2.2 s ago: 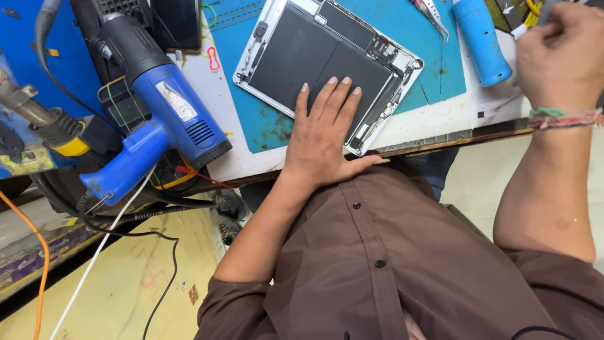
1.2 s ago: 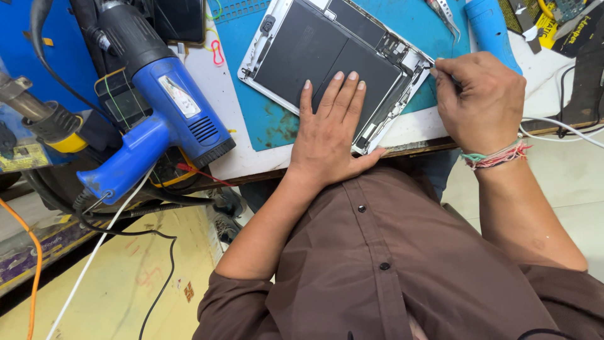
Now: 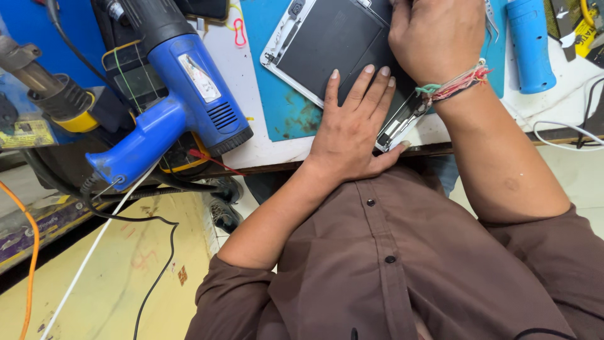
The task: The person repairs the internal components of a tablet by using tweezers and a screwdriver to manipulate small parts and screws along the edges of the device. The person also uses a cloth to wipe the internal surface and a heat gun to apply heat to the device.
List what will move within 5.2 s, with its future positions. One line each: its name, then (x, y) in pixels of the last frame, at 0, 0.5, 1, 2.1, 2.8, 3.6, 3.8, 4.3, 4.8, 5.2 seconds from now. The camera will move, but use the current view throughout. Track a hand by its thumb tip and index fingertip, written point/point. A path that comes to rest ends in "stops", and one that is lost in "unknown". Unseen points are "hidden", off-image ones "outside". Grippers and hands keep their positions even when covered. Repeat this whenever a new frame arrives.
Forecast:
opened tablet with exposed battery: (351, 52) (351, 49) (366, 54) (356, 56) (351, 57) stops
light blue electric screwdriver: (530, 45) (530, 45) (530, 45) (459, 74) (451, 74) (447, 72) (446, 72) (446, 72) (443, 66) (438, 64)
left hand: (404, 145)/(388, 81) (401, 145)/(387, 81) (403, 144)/(389, 78) (379, 71)/(405, 21) (376, 72)/(402, 20) (377, 73)/(402, 21) (377, 73)/(402, 21) (377, 73)/(401, 23) (375, 73)/(398, 21) (375, 73)/(396, 20)

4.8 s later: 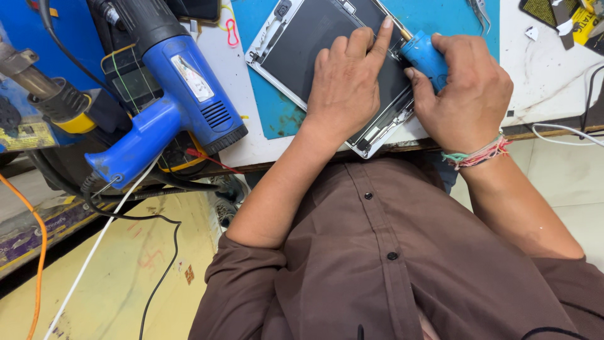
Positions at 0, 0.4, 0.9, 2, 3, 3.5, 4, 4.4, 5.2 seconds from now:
opened tablet with exposed battery: (338, 59) (336, 59) (338, 65) (351, 74) (344, 63) (343, 57) (341, 45) stops
light blue electric screwdriver: (429, 63) (426, 62) (429, 58) (461, 108) (522, 61) (521, 74) (521, 81) stops
left hand: (366, 72)/(385, 19) (365, 72)/(383, 19) (368, 77)/(382, 27) (325, 124)/(275, 88) (402, 161)/(344, 87) (367, 150)/(339, 82) (357, 147)/(330, 75) (360, 146)/(331, 74) unknown
right hand: (415, 76)/(437, 49) (412, 75)/(434, 49) (406, 77)/(428, 42) (442, 120)/(448, 96) (502, 78)/(525, 50) (502, 87)/(522, 57) (507, 93)/(531, 70) (509, 95)/(531, 74) (513, 96)/(529, 75)

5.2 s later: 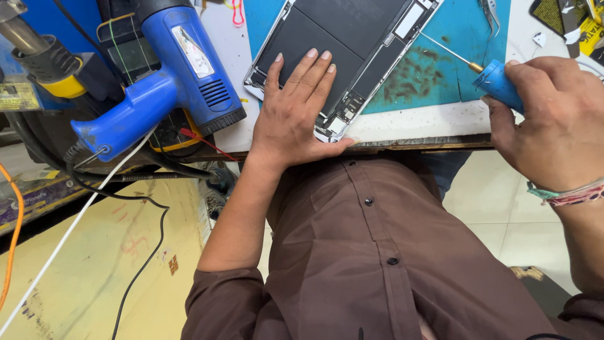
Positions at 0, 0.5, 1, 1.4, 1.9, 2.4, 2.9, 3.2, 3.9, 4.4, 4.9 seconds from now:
light blue electric screwdriver: (506, 89) (506, 90) (503, 92) (501, 94) (498, 96) (495, 98) (496, 97) (496, 99) (483, 112) (478, 114) (473, 116)
right hand: (501, 104)/(516, 84) (496, 104)/(515, 84) (490, 104)/(510, 80) (484, 106)/(505, 81) (481, 106)/(504, 81) (479, 108)/(500, 82) (479, 109)/(499, 78) (476, 111)/(496, 80) (469, 121)/(483, 91) (462, 120)/(480, 94) (457, 123)/(472, 95)

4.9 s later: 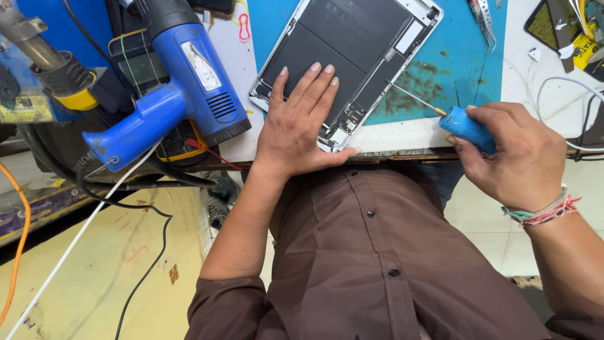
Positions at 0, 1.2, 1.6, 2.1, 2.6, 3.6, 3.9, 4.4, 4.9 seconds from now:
light blue electric screwdriver: (472, 131) (460, 148) (456, 153) (458, 153) (454, 149) (459, 152) (457, 154) (457, 154) (497, 113)
left hand: (356, 151)/(333, 82) (356, 150)/(334, 80) (356, 151)/(334, 81) (357, 152)/(335, 81) (356, 156)/(332, 82) (334, 159)/(337, 142) (333, 161)/(335, 154) (334, 162)/(332, 161) (332, 155)/(329, 156)
right hand: (457, 137)/(472, 111) (450, 154)/(462, 131) (446, 159)/(457, 136) (448, 159)/(459, 136) (448, 154)/(456, 132) (436, 160)/(455, 140) (434, 161)/(453, 141) (436, 161)/(455, 141) (477, 121)/(506, 102)

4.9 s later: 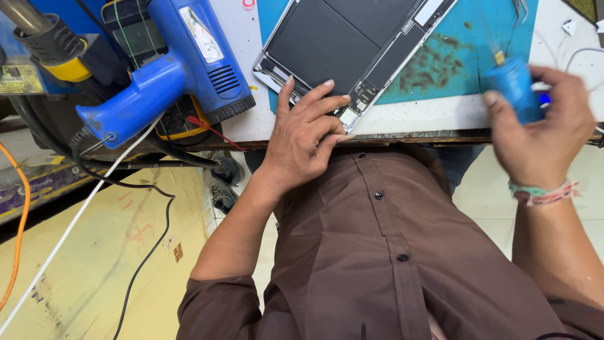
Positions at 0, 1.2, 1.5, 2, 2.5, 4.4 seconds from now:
light blue electric screwdriver: (517, 93) (565, 57) stops
left hand: (339, 136)/(336, 137) (328, 80)/(320, 77) (329, 79)/(321, 78) (329, 80)/(321, 78) (328, 79)/(320, 77) (328, 60)/(295, 16)
right hand: (494, 103)/(527, 82) (363, 137)/(348, 132) (359, 132)/(357, 128) (362, 138)/(352, 135) (359, 142)/(353, 138) outside/(594, 0)

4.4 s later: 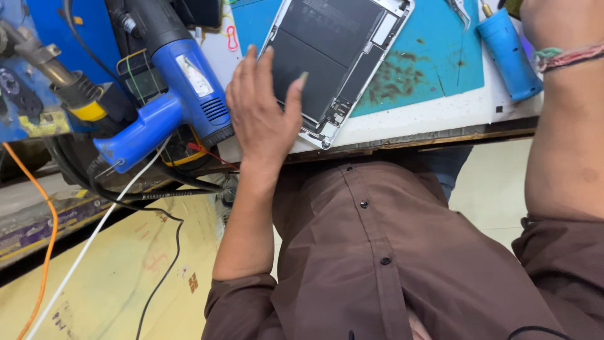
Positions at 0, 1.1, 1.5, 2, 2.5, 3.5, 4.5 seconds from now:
opened tablet with exposed battery: (330, 59) (314, 72) (318, 68) (322, 65) (322, 64) (321, 61) (324, 66)
thin straight metal tweezers: hidden hidden (431, 99) (433, 96) (418, 75) (428, 83) (495, 18)
left hand: (299, 82)/(266, 49) (337, 164)/(304, 131) (379, 132)/(357, 74) (381, 124)/(360, 70) (380, 123)/(360, 70) (381, 118)/(361, 68) (350, 91)/(336, 40)
right hand: outside/(541, 1) (416, 5)/(409, 6) (433, 105)/(440, 98) (441, 110)/(440, 108) (422, 85)/(420, 80) (434, 95)/(435, 93) (506, 49)/(503, 33)

